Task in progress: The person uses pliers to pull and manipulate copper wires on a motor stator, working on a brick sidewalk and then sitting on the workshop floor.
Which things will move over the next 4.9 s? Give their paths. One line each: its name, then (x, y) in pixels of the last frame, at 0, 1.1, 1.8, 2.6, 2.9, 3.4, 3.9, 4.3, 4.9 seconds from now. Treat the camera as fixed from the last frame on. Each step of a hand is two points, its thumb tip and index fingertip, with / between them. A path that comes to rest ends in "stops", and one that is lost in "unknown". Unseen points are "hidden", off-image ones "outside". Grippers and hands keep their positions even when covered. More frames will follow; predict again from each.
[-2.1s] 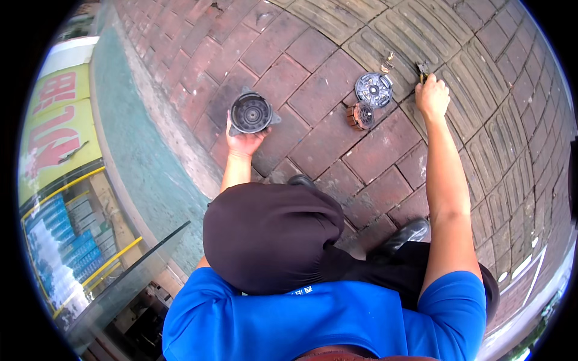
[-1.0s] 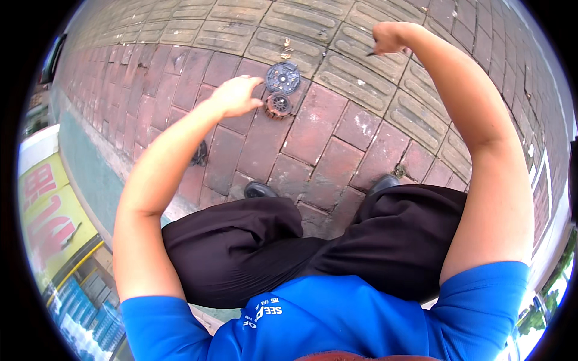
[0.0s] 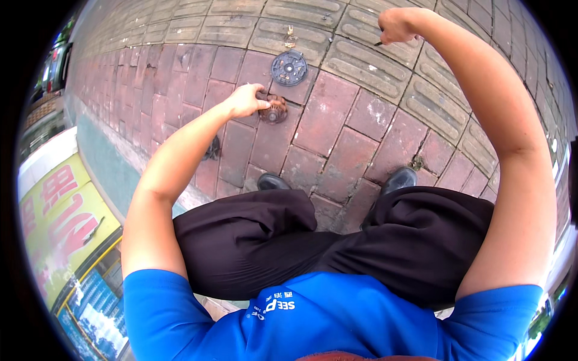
copper-wound motor stator: (273, 108) (228, 52) (84, 44) (99, 29) (103, 25) (104, 21) (112, 19) (113, 22) (120, 21)
yellow-handled pliers: (380, 42) (298, 4) (160, 6) (156, 3) (151, 4) (152, 5) (156, 9) (159, 16) (163, 5)
left hand: (270, 104)/(262, 91) (240, 69)/(223, 34) (119, 29)/(67, 46) (133, 20)/(75, 34) (134, 19)/(77, 30) unknown
right hand: (387, 38)/(397, 35) outside/(298, 10) (154, 33)/outside (167, 17)/outside (166, 13)/outside (171, 6)/outside (170, 17)/(175, 5) (166, 29)/(170, 24) (183, 18)/outside

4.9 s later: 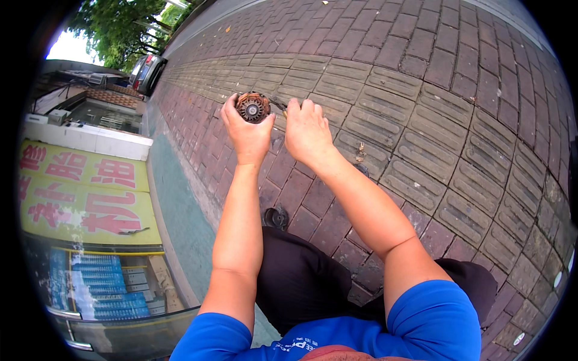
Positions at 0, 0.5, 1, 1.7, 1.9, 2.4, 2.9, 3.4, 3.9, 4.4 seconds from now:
copper-wound motor stator: (253, 107) (259, 111) (250, 108) (240, 111) (241, 111) (250, 109) (253, 110) (257, 112) (246, 114) (250, 112)
yellow-handled pliers: (283, 109) (281, 107) (288, 108) (279, 117) (272, 121) (268, 120) (270, 120) (275, 119) (323, 118) (280, 119)
left hand: (272, 115)/(235, 95) (252, 109)/(256, 98) (224, 108)/(256, 96) (213, 119)/(250, 100) (213, 119)/(249, 98) (219, 112)/(245, 95) (224, 109)/(254, 95) (232, 107)/(258, 98) (217, 116)/(250, 99) (221, 110)/(245, 98)
right hand: (295, 126)/(296, 107) (277, 120)/(280, 111) (285, 122)/(291, 108) (288, 132)/(280, 114) (285, 132)/(277, 109) (282, 128)/(277, 101) (282, 127)/(278, 98) (287, 125)/(287, 105) (311, 109)/(313, 110) (289, 132)/(281, 102)

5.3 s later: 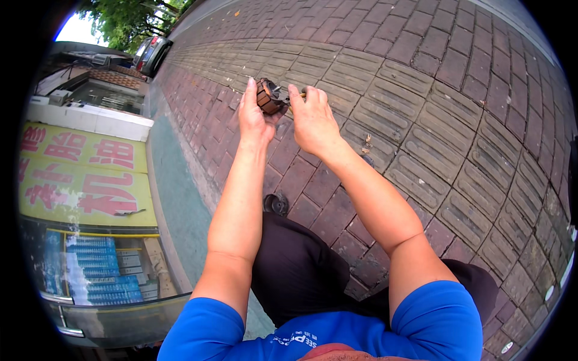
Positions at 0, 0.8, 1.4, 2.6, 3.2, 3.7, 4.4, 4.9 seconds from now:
yellow-handled pliers: (289, 98) (288, 113) (292, 102) (282, 108) (279, 110) stops
right hand: (299, 115)/(294, 86) (295, 128)/(289, 113) (305, 113)/(304, 92) (292, 126)/(291, 115) (290, 123)/(293, 104) (292, 126)/(294, 117) (291, 128)/(292, 113) (282, 128)/(287, 122)

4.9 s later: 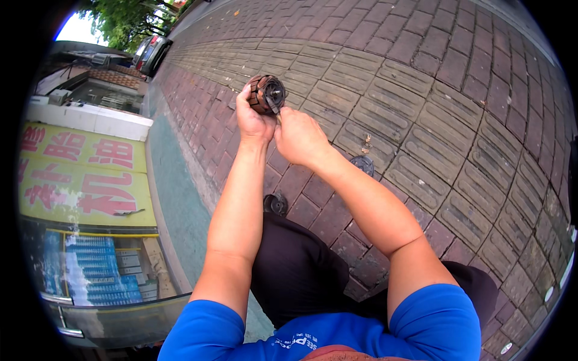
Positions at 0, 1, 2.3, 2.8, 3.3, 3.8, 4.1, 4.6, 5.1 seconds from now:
copper-wound motor stator: (266, 95) (260, 99) (311, 104) (321, 89) (303, 97) (289, 93) (287, 93) (284, 93) (277, 93)
yellow-handled pliers: (276, 112) (295, 102) (328, 107) (348, 96) (327, 78) (325, 78) (314, 86) (309, 89) (318, 85)
left hand: (245, 88)/(260, 77) (232, 91)/(259, 79) (305, 85)/(294, 76) (301, 77)/(321, 79) (285, 82)/(308, 80) (269, 84)/(285, 79) (267, 85)/(283, 77) (260, 85)/(281, 76) (251, 87)/(274, 77)
right hand: (281, 128)/(286, 122) (301, 108)/(304, 92) (311, 80)/(310, 89) (336, 69)/(323, 75) (314, 88)/(312, 76) (311, 84)/(318, 82) (299, 93)/(311, 95) (295, 97)/(307, 99) (304, 89)/(313, 96)

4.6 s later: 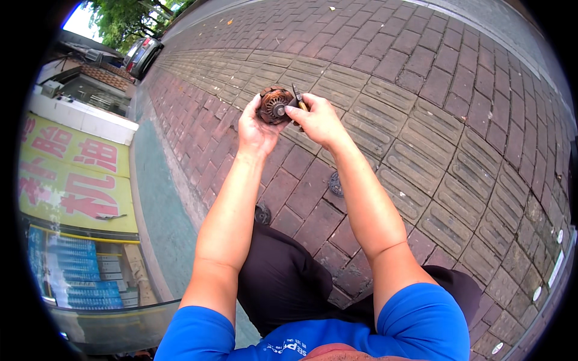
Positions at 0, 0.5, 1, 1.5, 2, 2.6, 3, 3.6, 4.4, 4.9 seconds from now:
copper-wound motor stator: (276, 106) (270, 105) (268, 102) (271, 101) (274, 97) (276, 96) (276, 95) (269, 92) stops
yellow-handled pliers: (300, 103) (308, 99) (307, 99) (308, 100) (310, 100) (308, 100) (306, 101) (298, 120) (284, 124) (286, 125)
left hand: (254, 96)/(274, 89) (245, 97)/(267, 89) (246, 98)/(267, 87) (256, 100)/(270, 89) (272, 108)/(274, 87) (273, 108)/(274, 86) (273, 105)/(273, 87) (268, 103)/(267, 86) stops
right hand: (287, 110)/(298, 112) (295, 103)/(303, 110) (295, 102)/(304, 111) (295, 104)/(304, 113) (298, 103)/(305, 111) (295, 103)/(302, 111) (294, 103)/(301, 112) (297, 108)/(291, 118) (281, 125)/(283, 131) (282, 125)/(281, 130)

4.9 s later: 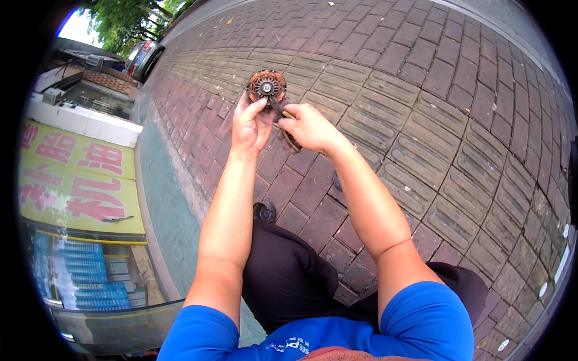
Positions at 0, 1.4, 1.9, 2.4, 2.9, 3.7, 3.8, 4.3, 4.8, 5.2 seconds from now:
copper-wound motor stator: (266, 88) (266, 90) (272, 92) (273, 92) (274, 93) (278, 93) (279, 94) (285, 98) (288, 99) (290, 102)
yellow-handled pliers: (285, 122) (291, 116) (301, 96) (302, 96) (302, 95) (307, 93) (307, 93) (313, 88) stops
left hand: (265, 100)/(263, 81) (264, 101)/(262, 82) (270, 104)/(269, 80) (271, 105)/(271, 79) (272, 106)/(272, 80) (275, 107)/(276, 81) (275, 107)/(277, 82) (281, 109)/(282, 84) (282, 111)/(284, 86) (285, 113)/(285, 89)
right hand: (281, 122)/(280, 127) (286, 113)/(287, 117) (285, 98)/(292, 101) (286, 96)/(292, 101) (286, 93)/(292, 101) (289, 91)/(298, 98) (289, 91)/(299, 98) (294, 91)/(309, 93) (298, 93)/(310, 92) (297, 96)/(313, 93)

